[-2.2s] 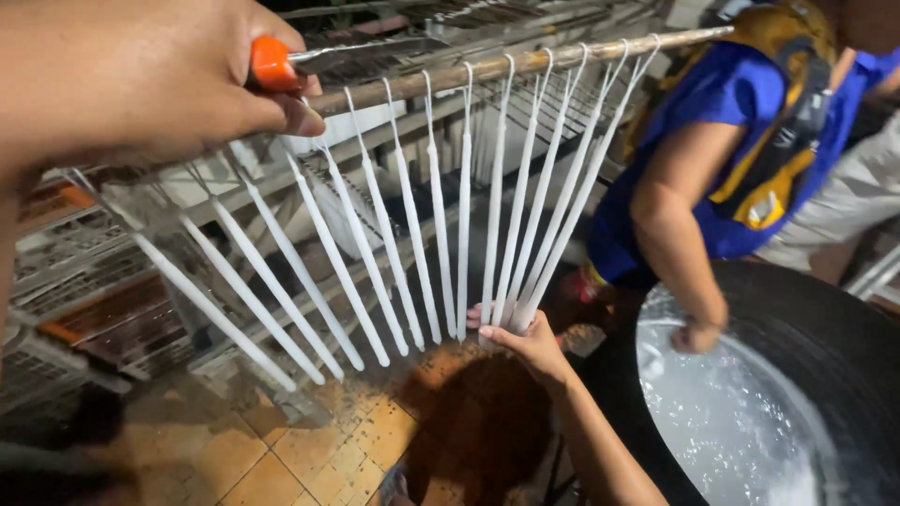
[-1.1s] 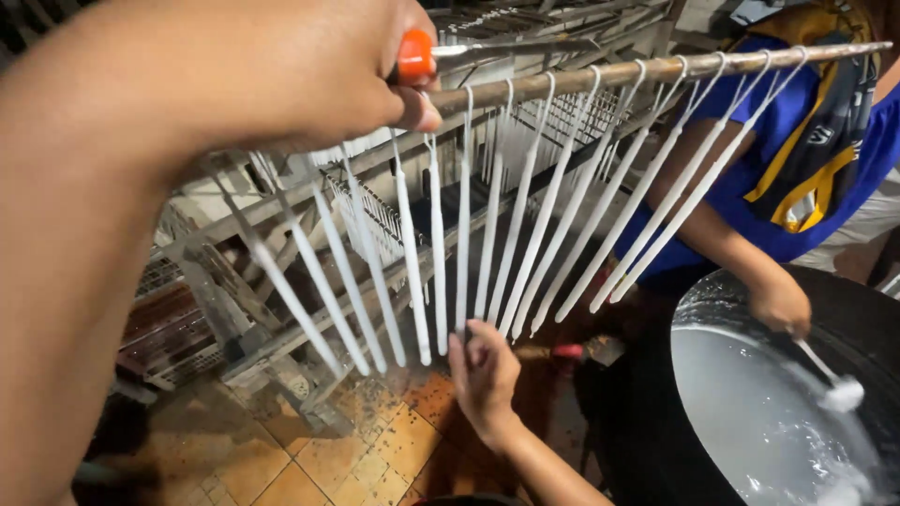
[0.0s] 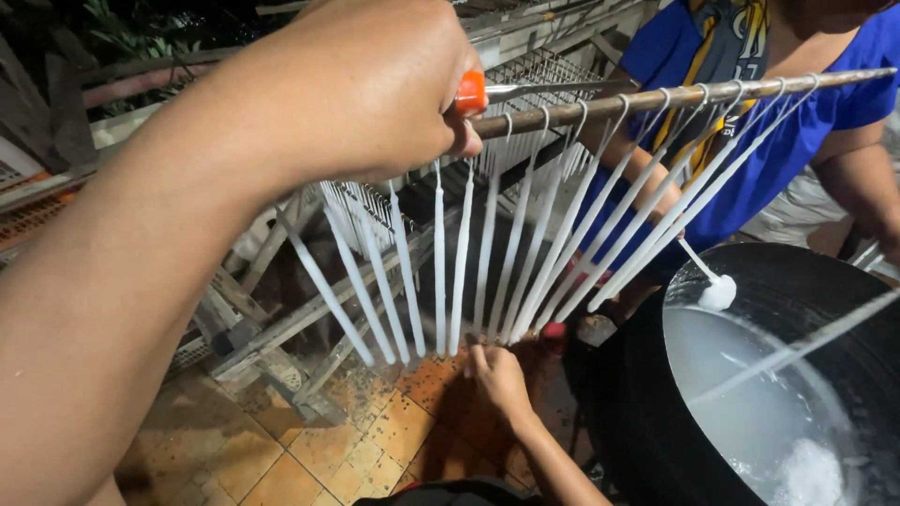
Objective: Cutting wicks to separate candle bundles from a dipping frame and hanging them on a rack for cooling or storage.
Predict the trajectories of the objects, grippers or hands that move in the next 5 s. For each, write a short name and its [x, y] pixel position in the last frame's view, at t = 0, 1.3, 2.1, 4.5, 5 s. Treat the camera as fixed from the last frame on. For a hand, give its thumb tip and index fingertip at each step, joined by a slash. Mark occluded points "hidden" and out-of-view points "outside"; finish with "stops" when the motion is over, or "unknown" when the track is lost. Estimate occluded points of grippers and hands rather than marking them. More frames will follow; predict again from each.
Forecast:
orange and black utility knife: [468, 94] [426, 184] outside outside hidden
bunch of white candles: [499, 239] [523, 308] outside hidden hidden
wooden dipping stick: [562, 115] [526, 221] outside hidden hidden
left hand: [425, 133]/[453, 166] [478, 211]/[474, 236] outside outside unknown
right hand: [476, 346]/[478, 376] [611, 427]/[606, 421] outside unknown

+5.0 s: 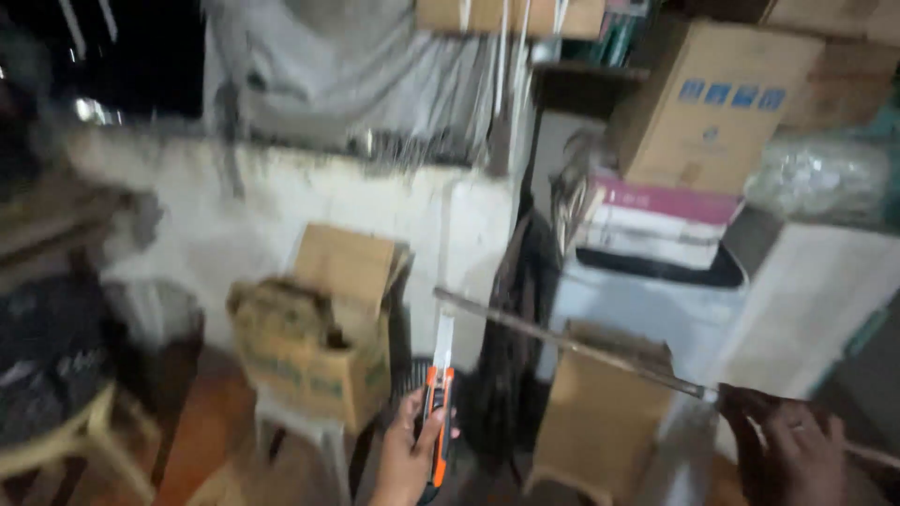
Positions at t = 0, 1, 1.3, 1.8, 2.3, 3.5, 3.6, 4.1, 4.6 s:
orange and black utility knife: [439, 401] outside outside outside [346, 15] outside outside outside outside
bunch of white candles: [689, 457] [510, 56] [502, 25] [509, 15] [489, 45] [478, 39] [478, 39] [478, 39] [482, 47]
wooden dipping stick: [675, 382] outside outside outside outside outside stops
thin dark wooden stick: hidden outside outside outside [372, 3] outside outside outside outside
single white candle: [502, 56] [502, 56] [502, 56] [492, 15] hidden outside [518, 41] [510, 63] [519, 67]
left hand: [437, 406]/[437, 389] outside outside outside [377, 12]/outside outside outside outside [494, 8]/[491, 4]
right hand: [733, 399]/[734, 387] outside outside outside outside outside outside outside/[512, 16] [500, 36]/[508, 46]

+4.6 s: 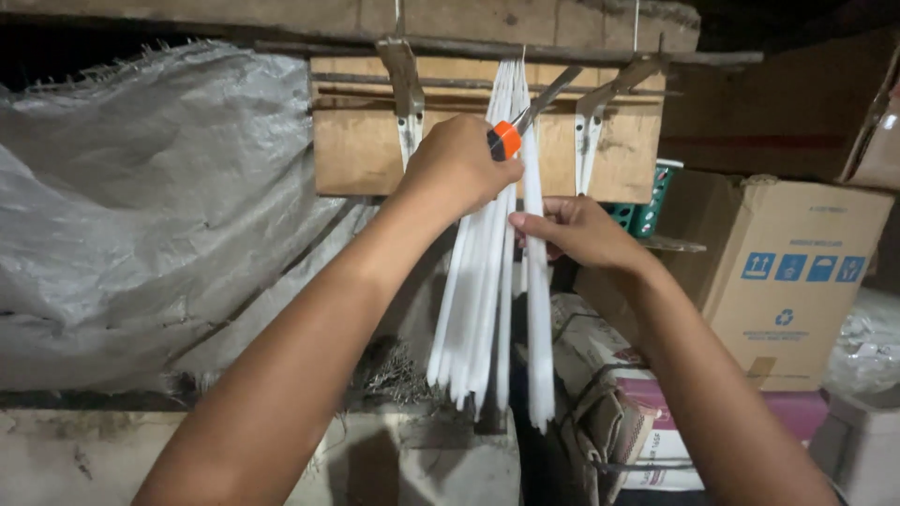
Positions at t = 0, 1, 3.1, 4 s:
orange and black utility knife: [499, 143] [426, 431] [399, 459] [497, 311]
bunch of white candles: [489, 253] [506, 251] [494, 233] [494, 233]
left hand: [506, 168]/[489, 158] [485, 443]/[453, 414] [403, 474]/[388, 465] [518, 322]/[500, 311]
right hand: [512, 220]/[522, 235] [512, 303]/[498, 334] unknown

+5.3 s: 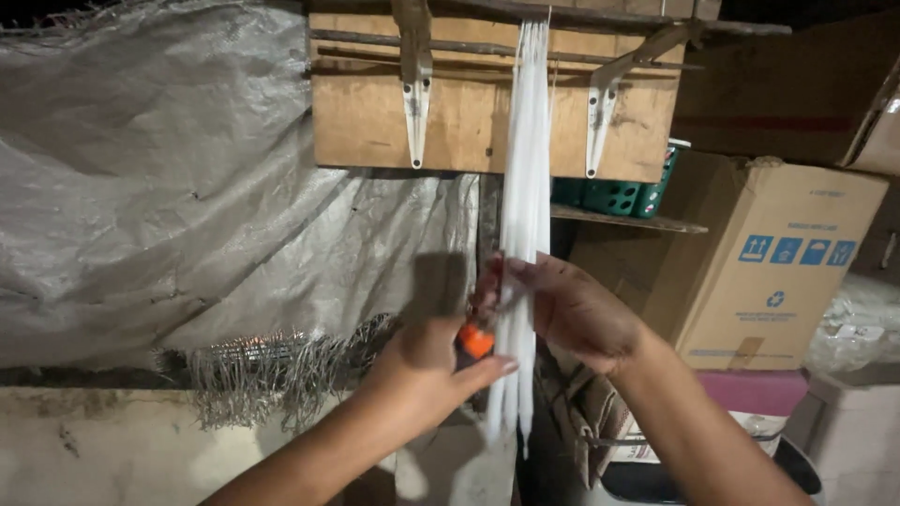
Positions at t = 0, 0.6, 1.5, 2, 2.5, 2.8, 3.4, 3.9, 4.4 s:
orange and black utility knife: [475, 342] [411, 385] [436, 378] [368, 435] [443, 350] [522, 297] [484, 281] [490, 298] [412, 407]
bunch of white candles: [523, 232] [510, 231] [509, 213] [514, 208] [514, 208] [514, 208] [510, 207] [528, 226] [508, 216]
left hand: [512, 371]/[487, 355] [426, 370]/[438, 367] [453, 374]/[466, 365] [390, 443]/[374, 434] [471, 352]/[445, 358] [536, 302]/[521, 296] [516, 295]/[480, 296] [528, 322]/[495, 293] [446, 411]/[437, 405]
right hand: [522, 268]/[485, 276] [510, 296]/[490, 321] [511, 408]/[514, 437] unknown

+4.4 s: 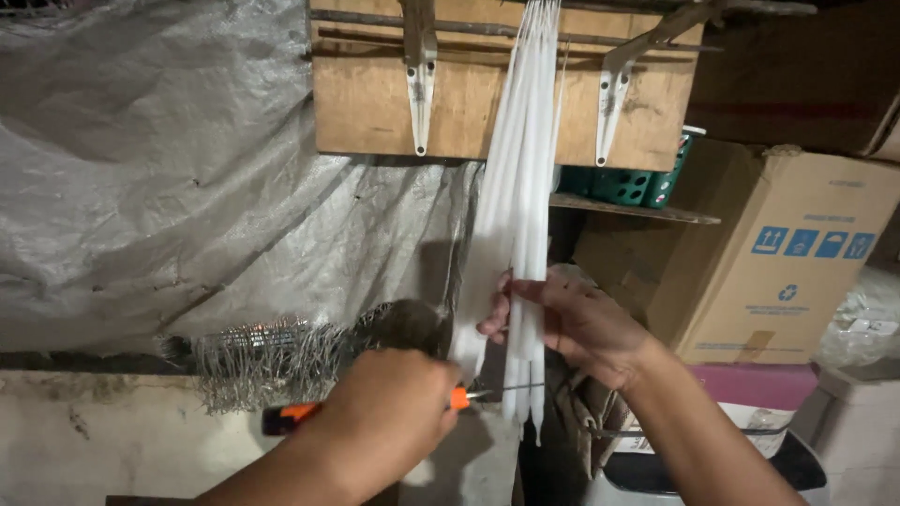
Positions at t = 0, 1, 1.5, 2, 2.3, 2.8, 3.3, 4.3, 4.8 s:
orange and black utility knife: [415, 403] [433, 374] [372, 422] [483, 276] [490, 270] [489, 299] [413, 386] [425, 375] [372, 398]
bunch of white candles: [515, 211] [524, 210] [523, 191] [523, 191] [523, 191] [524, 207] [524, 210] [525, 212] [518, 188]
left hand: [449, 408]/[440, 401] [451, 369]/[458, 362] [416, 424]/[412, 412] [518, 270]/[490, 263] [522, 285]/[487, 279] [527, 324]/[493, 287] [432, 380]/[443, 374] [445, 381]/[455, 370] [415, 396]/[408, 376]
right hand: [517, 282]/[493, 295] [520, 395]/[509, 429] unknown

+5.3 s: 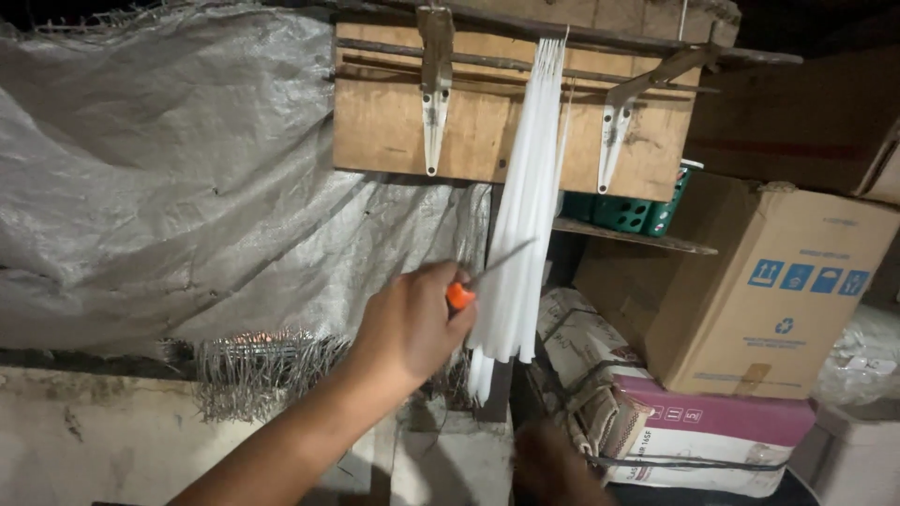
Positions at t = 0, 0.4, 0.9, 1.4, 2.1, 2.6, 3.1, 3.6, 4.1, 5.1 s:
orange and black utility knife: [457, 297] [476, 324] [421, 384] [389, 380] [490, 299] [514, 290] [472, 298] [438, 305] [467, 360] [390, 388]
bunch of white candles: [520, 218] [534, 206] [515, 214] [529, 207] [525, 201] [525, 201] [522, 210] [511, 236] [524, 229] [524, 233]
left hand: [463, 301]/[466, 299] [501, 343]/[486, 315] [469, 393]/[451, 387] [423, 388]/[422, 389] [536, 294]/[507, 299] [529, 291]/[507, 295] [500, 309]/[474, 301] [472, 320]/[448, 295] [501, 376]/[479, 334] [413, 374]/[435, 357]
right hand: [542, 436]/[527, 431] [515, 324]/[512, 317] [518, 340]/[515, 348] [518, 359]/[527, 366] outside/[546, 500] [513, 419]/[528, 387] [475, 390]/[501, 393] [481, 413]/[436, 384] [514, 273]/[470, 286] [506, 401]/[479, 421]

